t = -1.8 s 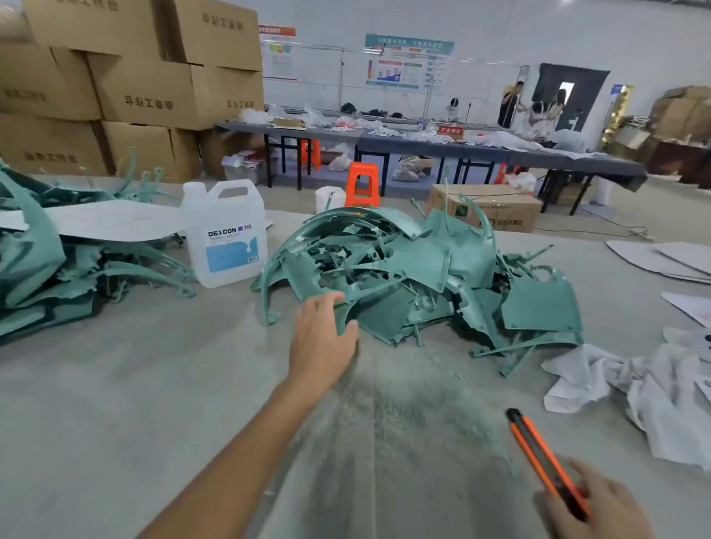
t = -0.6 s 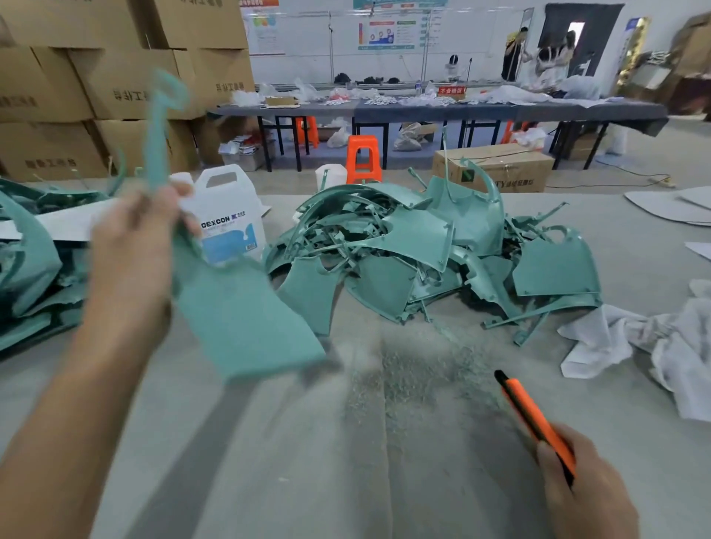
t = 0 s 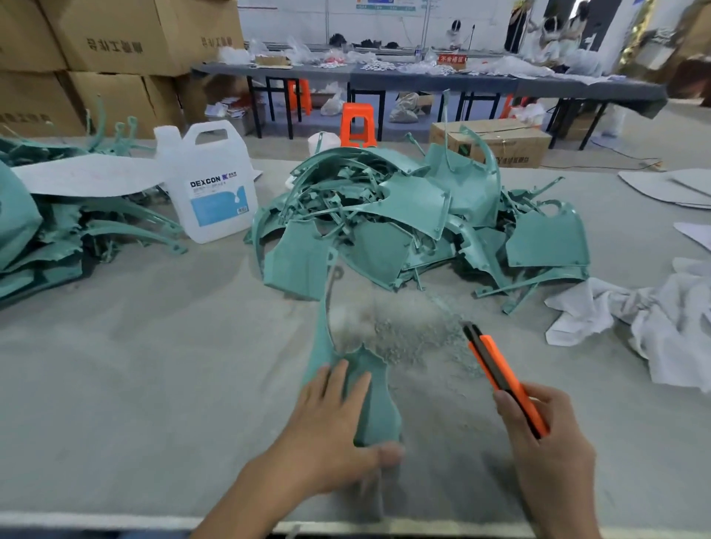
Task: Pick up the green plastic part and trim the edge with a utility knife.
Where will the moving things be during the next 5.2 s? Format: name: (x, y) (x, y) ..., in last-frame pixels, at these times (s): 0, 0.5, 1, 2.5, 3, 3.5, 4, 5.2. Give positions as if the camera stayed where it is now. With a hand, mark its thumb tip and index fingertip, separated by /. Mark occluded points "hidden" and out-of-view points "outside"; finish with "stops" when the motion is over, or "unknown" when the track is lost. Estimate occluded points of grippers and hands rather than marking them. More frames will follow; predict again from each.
orange utility knife: (503, 378) (458, 381) (424, 395) (434, 383) (449, 371) (418, 397) (416, 389) (414, 389)
green plastic part with thin arm: (355, 391) (346, 355) (354, 363) (359, 364) (359, 363) (353, 349) (358, 355) (334, 355)
left hand: (401, 446)/(368, 360) (370, 394)/(353, 342) (346, 401)/(348, 341) (339, 395)/(354, 351) (340, 391)/(352, 350) (341, 374)/(352, 339) (344, 381)/(360, 341) (347, 389)/(335, 341)
right hand: (500, 398)/(516, 389) (451, 405)/(468, 403) (428, 416)/(445, 416) (435, 410)/(438, 406) (448, 393)/(451, 401) (416, 418)/(430, 411) (425, 418)/(432, 409) (422, 406)/(422, 395)

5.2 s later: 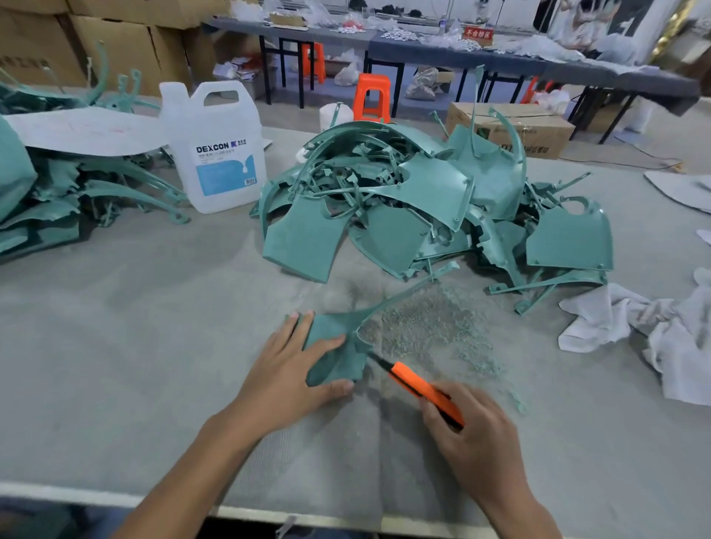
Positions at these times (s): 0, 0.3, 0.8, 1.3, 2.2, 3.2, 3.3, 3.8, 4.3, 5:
orange utility knife: (420, 387) (420, 379) (424, 380) (442, 381) (431, 387) (429, 384) (433, 380) (482, 353) (500, 346) (485, 360)
green plastic part with thin arm: (339, 345) (335, 345) (334, 346) (361, 342) (354, 344) (359, 361) (359, 358) (360, 362) stops
left hand: (350, 381)/(340, 329) (351, 383)/(342, 333) (349, 387)/(344, 337) (367, 387)/(368, 352) (363, 391)/(334, 358) (394, 395)/(350, 322) (393, 393)/(348, 318) (397, 396)/(349, 324) stops
right hand: (427, 406)/(429, 394) (425, 400)/(427, 385) (427, 401)/(430, 384) (438, 400)/(443, 388) (432, 406)/(434, 395) (434, 405)/(438, 391) (438, 401)/(443, 387) (485, 373)/(491, 360) (502, 369)/(509, 357) (486, 383)/(491, 370)

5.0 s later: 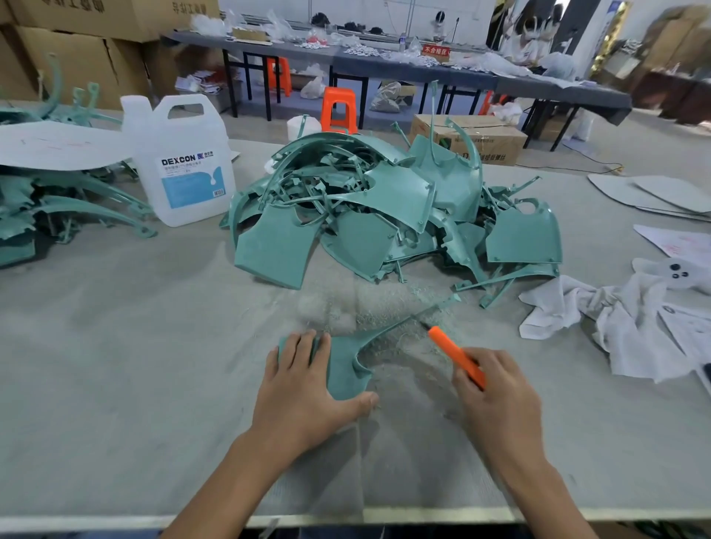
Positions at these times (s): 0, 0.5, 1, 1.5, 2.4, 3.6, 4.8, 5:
orange utility knife: (453, 351) (452, 347) (457, 337) (419, 335) (403, 368) (383, 377) (383, 379) (404, 369)
green plastic part with thin arm: (339, 363) (336, 365) (325, 358) (273, 352) (244, 357) (234, 261) (241, 261) (274, 262)
left hand: (374, 391)/(323, 327) (373, 390)/(321, 326) (351, 379)/(332, 349) (304, 397)/(304, 394) (358, 361)/(365, 386) (307, 331)/(297, 354) (313, 336)/(307, 359) (302, 328)/(293, 353)
right hand: (456, 373)/(458, 360) (449, 369)/(457, 350) (454, 350)/(464, 345) (424, 332)/(434, 332) (389, 392)/(407, 366) (383, 390)/(387, 360) (385, 391)/(387, 366) (403, 381)/(411, 360)

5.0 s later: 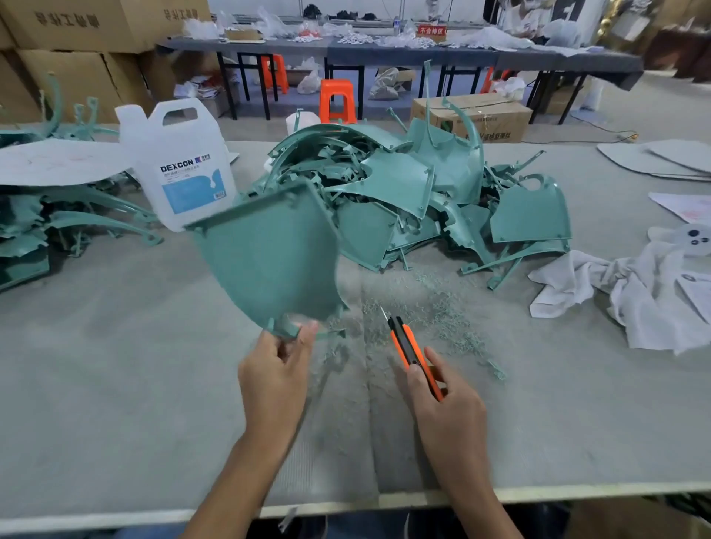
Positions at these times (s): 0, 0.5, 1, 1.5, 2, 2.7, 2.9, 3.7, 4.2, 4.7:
orange utility knife: (412, 356) (446, 349) (419, 346) (410, 365) (397, 358) (392, 349) (399, 298) (461, 306) (450, 360) (416, 376)
green plastic part with thin arm: (274, 258) (350, 339) (381, 308) (352, 315) (358, 322) (357, 329) (360, 331) (352, 333) (394, 352) (352, 287)
left hand: (307, 321)/(300, 347) (260, 316)/(262, 301) (360, 326)/(349, 321) (315, 308)/(293, 334) (327, 317)/(347, 276) (321, 329)/(350, 280) (325, 327)/(353, 284) (312, 323)/(338, 299) (352, 320)/(372, 298) (351, 326)/(358, 319)
right hand: (412, 368)/(419, 347) (439, 359)/(443, 347) (414, 364)/(422, 352) (406, 368)/(399, 346) (394, 359)/(381, 354) (387, 342)/(372, 329) (399, 295)/(391, 265) (435, 305)/(439, 322) (420, 381)/(414, 365) (367, 381)/(375, 376)

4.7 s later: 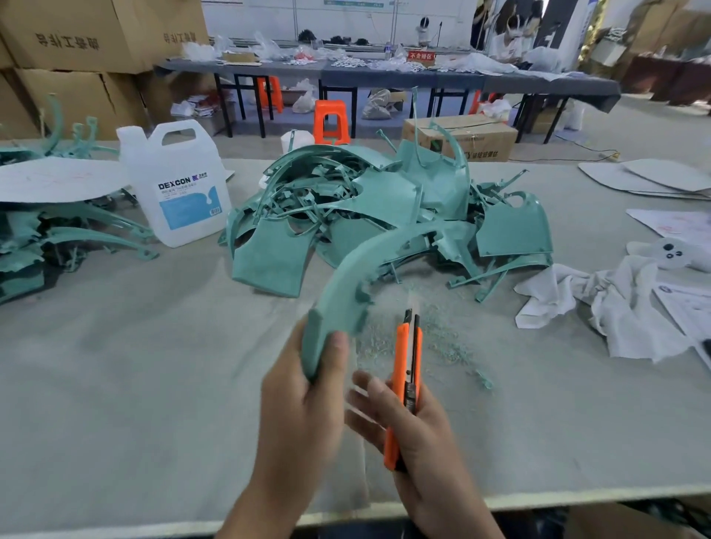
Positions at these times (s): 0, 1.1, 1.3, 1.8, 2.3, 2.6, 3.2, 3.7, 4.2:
orange utility knife: (404, 383) (398, 404) (402, 370) (420, 316) (437, 313) (384, 361) (409, 323) (406, 318) (368, 333)
green plastic part with thin arm: (342, 298) (338, 359) (340, 364) (337, 355) (333, 360) (330, 365) (331, 360) (321, 355) (312, 354)
left hand: (340, 334)/(347, 328) (302, 392)/(311, 338) (301, 394)/(313, 340) (303, 391)/(309, 339) (302, 392)/(308, 340) (298, 396)/(307, 342) (299, 392)/(306, 341) (304, 378)/(308, 339) (300, 375)/(299, 339)
right hand: (357, 388)/(365, 385) (410, 427)/(410, 428) (411, 385)/(427, 401) (423, 321)/(439, 341) (439, 321)/(442, 335) (391, 372)/(390, 376) (412, 331)/(414, 343) (406, 326)/(413, 335) (372, 344)/(379, 355)

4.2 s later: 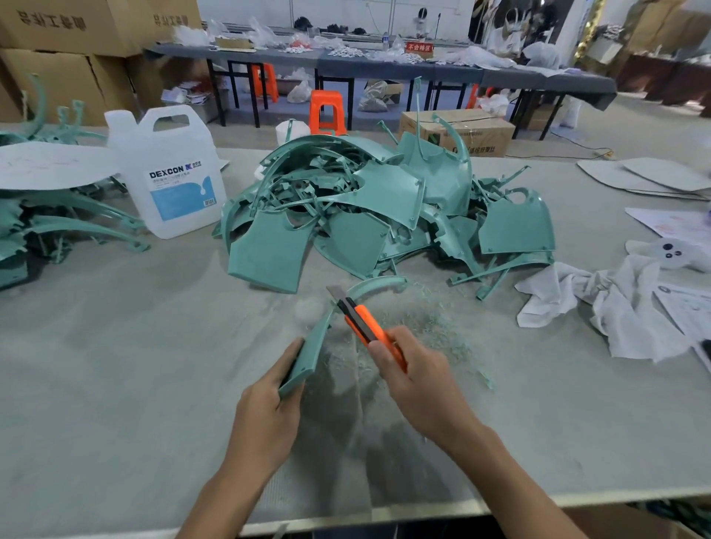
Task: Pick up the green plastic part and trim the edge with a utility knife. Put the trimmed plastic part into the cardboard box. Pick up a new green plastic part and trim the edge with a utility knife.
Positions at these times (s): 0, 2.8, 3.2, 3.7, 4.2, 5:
orange utility knife: (370, 332) hidden (446, 338) stops
green plastic part with thin arm: (309, 351) outside outside hidden hidden hidden
green plastic part with thin arm: (269, 251) (269, 251) (252, 222) (255, 223) (184, 273) (298, 362)

